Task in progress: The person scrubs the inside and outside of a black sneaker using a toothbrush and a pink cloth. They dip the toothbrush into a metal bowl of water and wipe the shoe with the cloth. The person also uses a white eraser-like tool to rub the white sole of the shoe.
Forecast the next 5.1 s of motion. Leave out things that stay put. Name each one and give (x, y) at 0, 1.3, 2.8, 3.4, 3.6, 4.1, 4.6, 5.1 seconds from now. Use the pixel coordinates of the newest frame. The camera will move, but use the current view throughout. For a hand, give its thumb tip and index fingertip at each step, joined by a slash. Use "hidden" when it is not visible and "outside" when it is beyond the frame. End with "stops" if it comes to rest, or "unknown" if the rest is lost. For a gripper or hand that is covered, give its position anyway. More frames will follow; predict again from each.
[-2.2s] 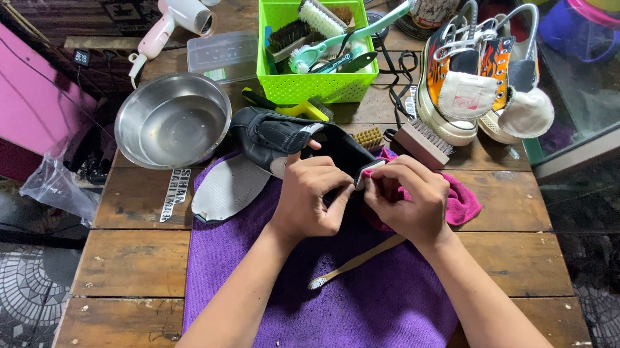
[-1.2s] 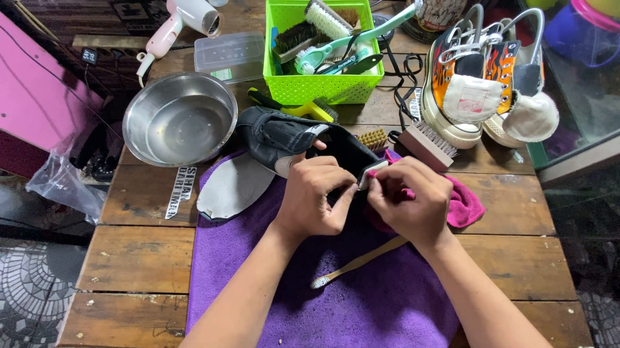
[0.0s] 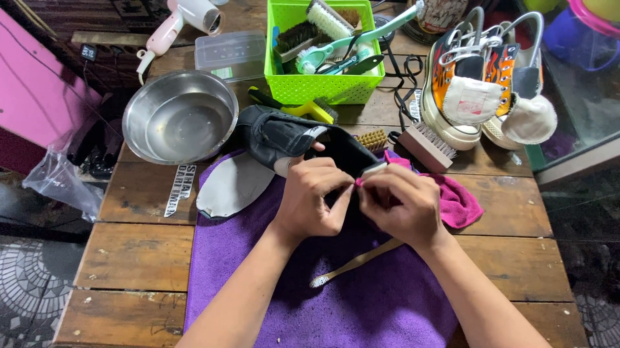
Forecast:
left hand: (348, 184)/(353, 192) (373, 183)/(366, 183) (358, 177)/(361, 181) (358, 172)/(360, 184) (357, 173)/(360, 183) (358, 176)/(357, 190) stops
right hand: (359, 183)/(361, 187) (376, 179)/(381, 180) (363, 190)/(361, 187) (376, 175)/(374, 174) (368, 183)/(363, 182) (360, 191)/(361, 190) (359, 193)/(358, 191) (361, 197)/(357, 196)

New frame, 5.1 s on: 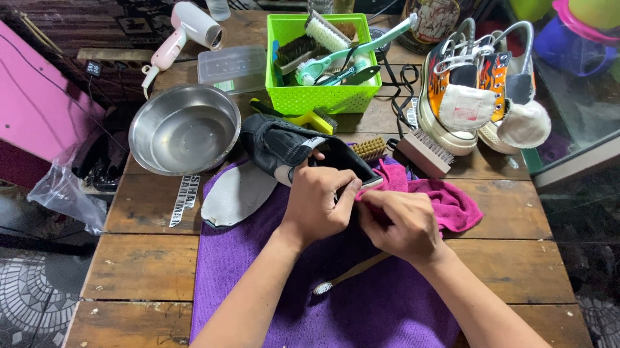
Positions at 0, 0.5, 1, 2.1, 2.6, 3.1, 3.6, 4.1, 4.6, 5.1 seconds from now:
pink cloth: (428, 195) (414, 197) (428, 197) (437, 191) (440, 188) (438, 192) (436, 193) (412, 195) (407, 193) (448, 181)
left hand: (360, 181)/(357, 193) (377, 196)/(364, 192) (366, 178)/(365, 182) (363, 176)/(362, 185) (363, 175)/(363, 184) (361, 179)/(362, 181) (359, 180)/(362, 180) (361, 187)/(363, 191) (376, 194)/(357, 204) (388, 230)/(346, 205)
right hand: (362, 200)/(359, 199) (412, 167)/(412, 167) (383, 181)/(383, 179) (362, 199)/(363, 199) (361, 201)/(357, 202) (372, 181)/(371, 181) (368, 181)/(368, 182) (412, 163)/(410, 166) (411, 163)/(411, 165) (514, 129)/(515, 133)

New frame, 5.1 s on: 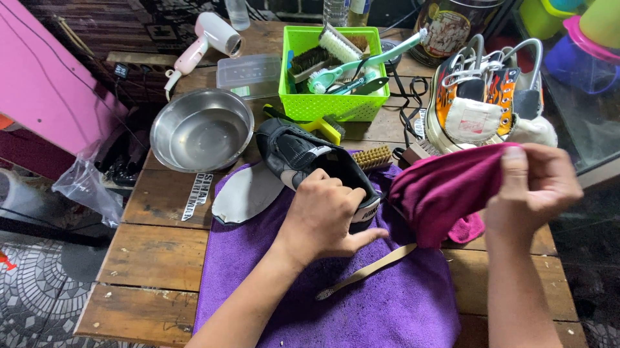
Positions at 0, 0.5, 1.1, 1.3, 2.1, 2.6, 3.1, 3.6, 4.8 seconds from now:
black sneaker with white swoosh: (312, 166) (319, 186) (331, 213) (331, 213) (334, 212) (337, 193) (336, 202) (322, 199) (316, 199)
wooden toothbrush: (366, 272) (373, 272) (371, 275) (369, 277) (369, 271) (369, 271) (369, 271) (369, 271) (369, 247)
left hand: (389, 238)/(349, 212) (356, 256)/(351, 239) (299, 264)/(332, 242) (268, 224)/(279, 228) (296, 215)/(305, 192) (335, 196)/(330, 178) (326, 174)/(333, 173) (317, 175)/(320, 169) (318, 178)/(301, 191)
right hand: (515, 147)/(516, 150) (408, 245)/(420, 244) (383, 271)/(375, 265) (374, 273)/(381, 264) (527, 247)/outside (560, 108)/(505, 56) (503, 124)/(480, 79) (424, 131)/(451, 70) (408, 245)/(408, 245)

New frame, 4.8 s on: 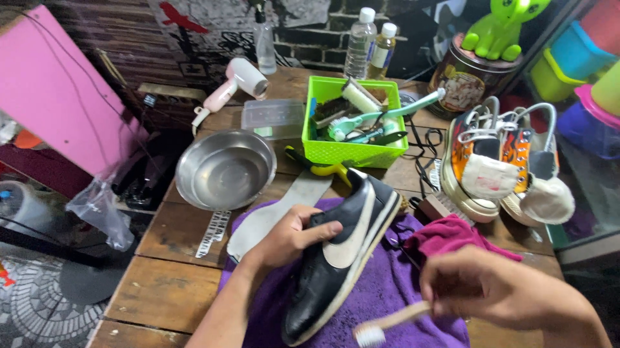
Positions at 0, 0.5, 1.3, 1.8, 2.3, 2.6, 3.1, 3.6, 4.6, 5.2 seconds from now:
black sneaker with white swoosh: (339, 253) (342, 259) (350, 261) (348, 263) (340, 263) (348, 261) (351, 251) (345, 262) (333, 256) (337, 257)
pink cloth: (450, 244) (450, 244) (450, 244) (450, 244) (448, 265) (455, 259) (404, 266) (446, 244) (436, 263) (436, 260)
wooden toothbrush: (399, 318) (380, 241) (390, 242) (398, 242) (410, 325) (410, 325) (410, 325) (410, 325) (410, 325) (392, 339)
left hand: (339, 229)/(321, 241) (337, 219)/(327, 251) (342, 223)/(336, 254) (343, 226)/(330, 255) (332, 220)/(310, 249) (342, 223)/(329, 254) (346, 227)/(319, 252) (340, 225)/(324, 250) (340, 227)/(337, 230) (340, 224)/(352, 217)
right hand: (432, 310)/(430, 309) (399, 239)/(415, 237) (395, 249)/(407, 245) (410, 236)/(421, 249) (421, 242)/(428, 238) (428, 241)/(438, 242) (367, 288)/(339, 284) (509, 203)/(496, 186) (451, 219)/(448, 213) outside/(406, 325)

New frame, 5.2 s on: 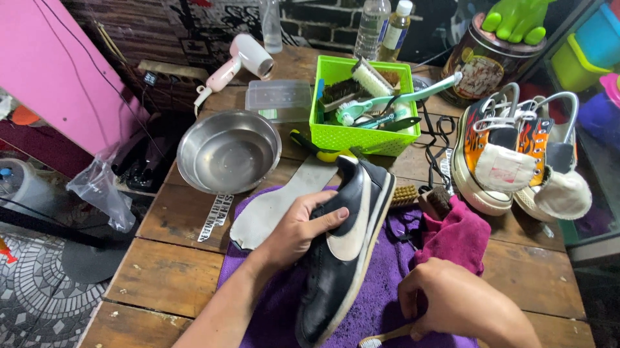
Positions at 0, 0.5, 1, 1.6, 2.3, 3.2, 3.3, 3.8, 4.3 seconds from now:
black sneaker with white swoosh: (344, 246) (348, 251) (363, 275) (358, 286) stops
wooden toothbrush: (399, 333) (413, 339) (440, 236) (420, 255) (415, 269) (409, 272) (421, 264) (421, 259) (426, 246)
left hand: (347, 212)/(360, 205) (344, 214)/(353, 198) (368, 246)/(385, 244) (377, 263)/(385, 253) (375, 263)/(384, 254) (375, 260)/(383, 255) (376, 260)/(384, 256) (376, 260)/(385, 256) (375, 260)/(376, 260)
right hand: (420, 341)/(409, 317) (412, 343)/(418, 337) (440, 247)/(441, 236) (410, 263)/(425, 263) (397, 274)/(412, 272) (390, 275)/(409, 277) (405, 267)/(420, 267) (406, 264)/(423, 265) (417, 251)/(435, 253)

